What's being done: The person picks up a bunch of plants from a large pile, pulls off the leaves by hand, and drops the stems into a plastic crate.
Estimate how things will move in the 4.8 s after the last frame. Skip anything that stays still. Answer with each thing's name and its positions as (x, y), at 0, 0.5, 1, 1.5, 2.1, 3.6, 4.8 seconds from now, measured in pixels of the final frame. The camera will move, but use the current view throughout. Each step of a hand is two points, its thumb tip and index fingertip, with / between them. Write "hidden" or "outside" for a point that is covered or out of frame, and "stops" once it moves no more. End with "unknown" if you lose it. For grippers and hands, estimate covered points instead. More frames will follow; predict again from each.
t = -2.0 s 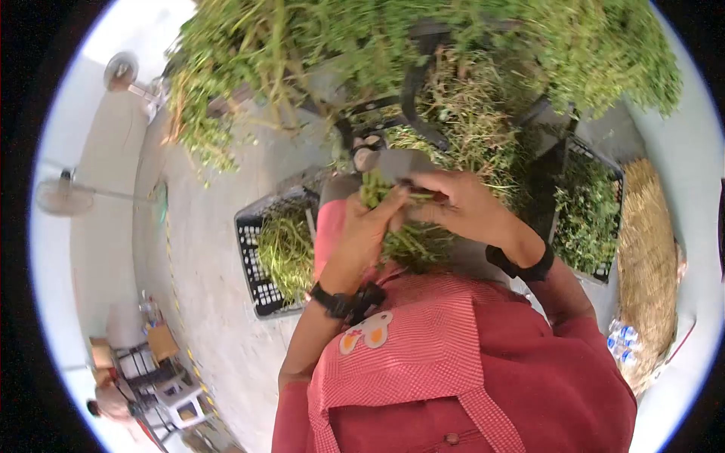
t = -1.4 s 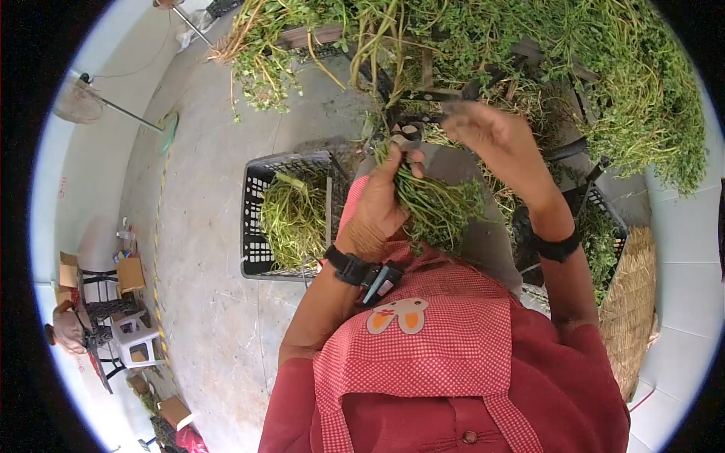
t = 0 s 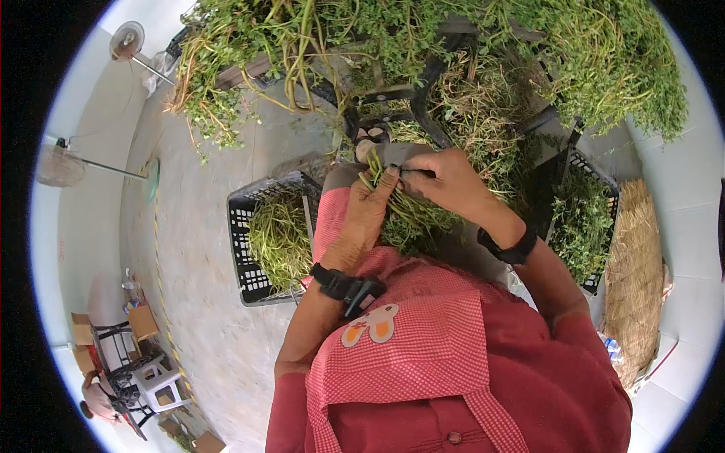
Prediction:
left hand: (394, 168)/(399, 181) (382, 166)/(390, 187) (375, 157)/(384, 170) (401, 168)/(409, 173) (400, 166)/(412, 173) (395, 164)/(411, 178) (382, 162)/(410, 175)
right hand: (410, 178)/(409, 172) (479, 124)/(472, 124) (449, 194)/(444, 203) (455, 178)/(448, 180) (503, 137)/(496, 140) (503, 178)/(511, 165) (472, 188)/(463, 178)

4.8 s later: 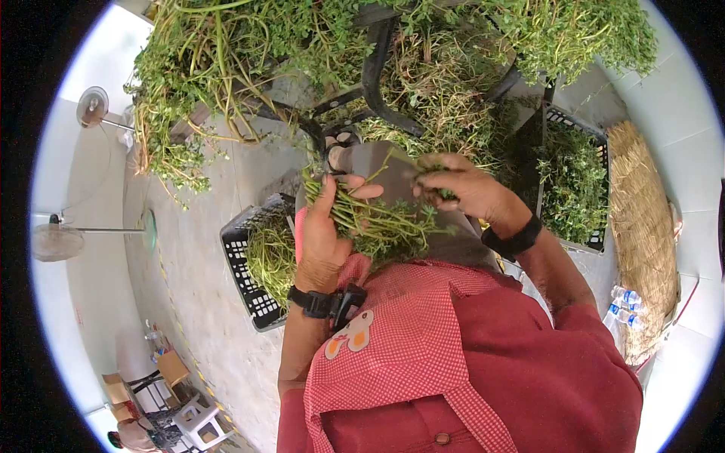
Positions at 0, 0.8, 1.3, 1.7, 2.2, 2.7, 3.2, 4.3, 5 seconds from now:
bunch of leafy green stems: (372, 217) (373, 220) (367, 212) (372, 213) (385, 201) (366, 211) (373, 213) (380, 228) (350, 223)
left hand: (323, 178)/(354, 183) (331, 178)/(356, 192) (319, 172)/(343, 178) (330, 173)/(350, 188) (355, 158)/(365, 183) (294, 170)/(306, 189) (304, 167)/(316, 188) (350, 163)/(354, 194) (300, 175)/(311, 195)
right hand: (423, 179)/(413, 171) (399, 188)/(404, 174) (425, 194)/(418, 183) (411, 199)/(420, 187) (428, 172)/(444, 167) (566, 123)/(560, 128) (459, 141)/(449, 122) (409, 276)/(443, 290) (560, 162)/(563, 145)

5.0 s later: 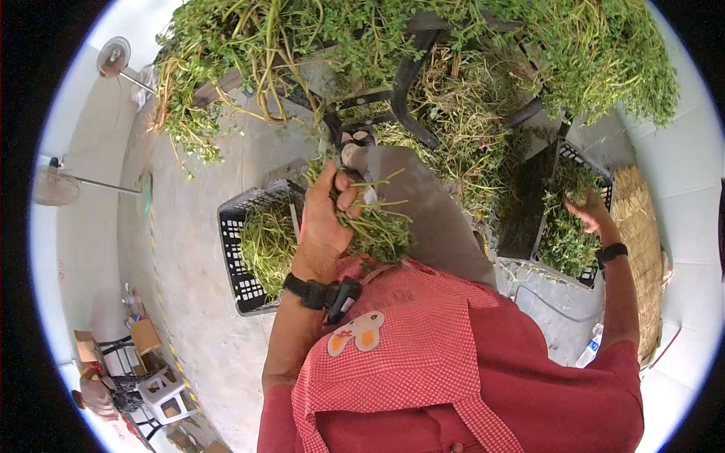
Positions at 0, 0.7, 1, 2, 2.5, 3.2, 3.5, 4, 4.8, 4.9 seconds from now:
bunch of leafy green stems: (368, 221) (361, 215) (355, 218) (366, 221) (367, 224) (363, 239) (366, 229) (370, 233) (365, 239) (357, 237)
left hand: (326, 164)/(335, 186) (330, 169)/(354, 177) (321, 173)/(345, 179) (318, 180)/(332, 190) (327, 180)/(339, 186) (337, 183)/(344, 194) (325, 186)/(334, 194) (324, 182)/(337, 195) (322, 181)/(335, 203) (310, 185)/(322, 205)
right hand: (570, 196)/(574, 181) (385, 188)/(385, 160) (354, 208)/(361, 189) (375, 232)/(365, 213) (366, 201)/(363, 181) (363, 232)/(361, 221) (404, 211)/(391, 217) (413, 174)/(405, 186) (514, 146)/(514, 139) (555, 162)/(560, 150)

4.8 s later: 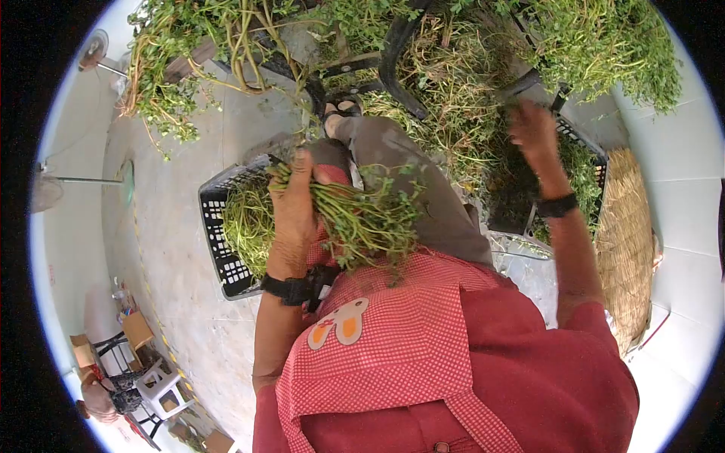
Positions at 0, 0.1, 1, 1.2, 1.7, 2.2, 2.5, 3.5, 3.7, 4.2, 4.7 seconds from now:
bunch of leafy green stems: (353, 215) (344, 214) (344, 212) (343, 211) (378, 207) (370, 214) (372, 199) (376, 197) (380, 195) (389, 198) (386, 199)
left hand: (304, 153)/(319, 176) (291, 157)/(305, 179) (281, 154)/(308, 179) (275, 154)/(307, 176) (344, 149)/(364, 170) (319, 151)/(342, 170) (321, 146)/(339, 163) (333, 153)/(344, 157) (327, 149)/(342, 151) (351, 145)/(357, 149) (355, 150)/(358, 151)
right hand: (512, 117)/(512, 109) (554, 136)/(559, 125) (427, 179)/(414, 155) (394, 191)/(385, 178) (414, 144)/(419, 137) (498, 123)/(499, 121) (456, 142)/(445, 135) (508, 136)/(513, 137) (559, 162)/(568, 152) (427, 173)/(424, 161) (481, 116)/(470, 122)

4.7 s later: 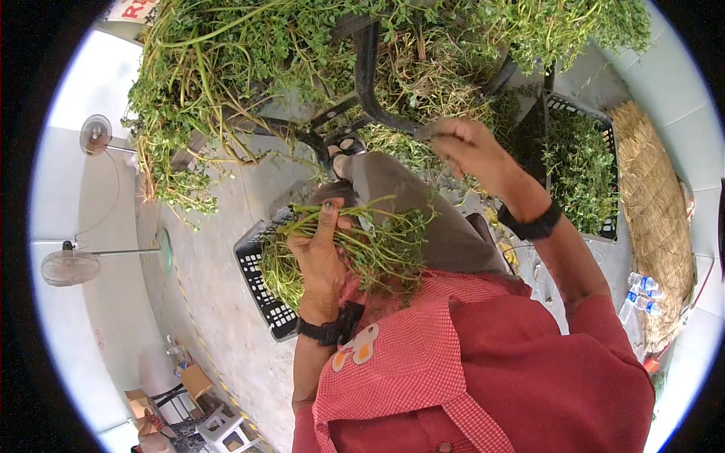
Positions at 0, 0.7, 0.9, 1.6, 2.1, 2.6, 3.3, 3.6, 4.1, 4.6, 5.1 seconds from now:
bunch of leafy green stems: (368, 238) (364, 243) (369, 240) (369, 238) (361, 238) (367, 235) (347, 219) (348, 217) (359, 215) (360, 204) (363, 214)
left hand: (329, 204)/(336, 203) (328, 201)/(338, 207) (323, 200)/(336, 202) (313, 202)/(330, 203) (306, 200)/(326, 198) (319, 197)/(338, 198) (294, 203)/(308, 198) (299, 203)/(312, 198) (307, 199)/(321, 194) (307, 206)/(319, 194) (304, 204)/(318, 198)
right hand: (439, 135)/(432, 143) (393, 209)/(401, 206) (444, 163)/(436, 179) (430, 205)/(436, 202) (407, 222)/(399, 220) (404, 189)/(410, 187) (380, 232)/(380, 222) (376, 239)/(372, 232) (391, 190)/(397, 201) (379, 221)/(378, 223) (397, 261)/(416, 280)

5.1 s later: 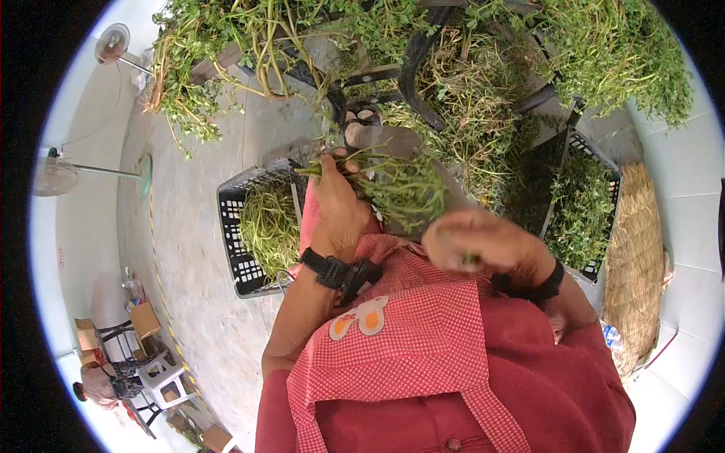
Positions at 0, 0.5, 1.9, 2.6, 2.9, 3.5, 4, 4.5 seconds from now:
bunch of leafy green stems: (387, 183) (392, 176) (404, 177) (405, 178) (404, 187) (403, 174) (408, 168) (419, 185)
left hand: (327, 155)/(345, 153) (343, 146)/(362, 146) (343, 147)/(367, 149) (353, 148)/(378, 152) (344, 154)/(366, 155) (343, 157)/(364, 153) (345, 153)/(367, 151) (357, 147)/(378, 154)
right hand: (434, 239)/(444, 264) (429, 176)/(418, 166) (469, 178)/(457, 180) (426, 187)/(424, 193) (469, 236)/(451, 249) (451, 203)/(440, 208) (441, 200)/(442, 181) (517, 164)/(501, 161)

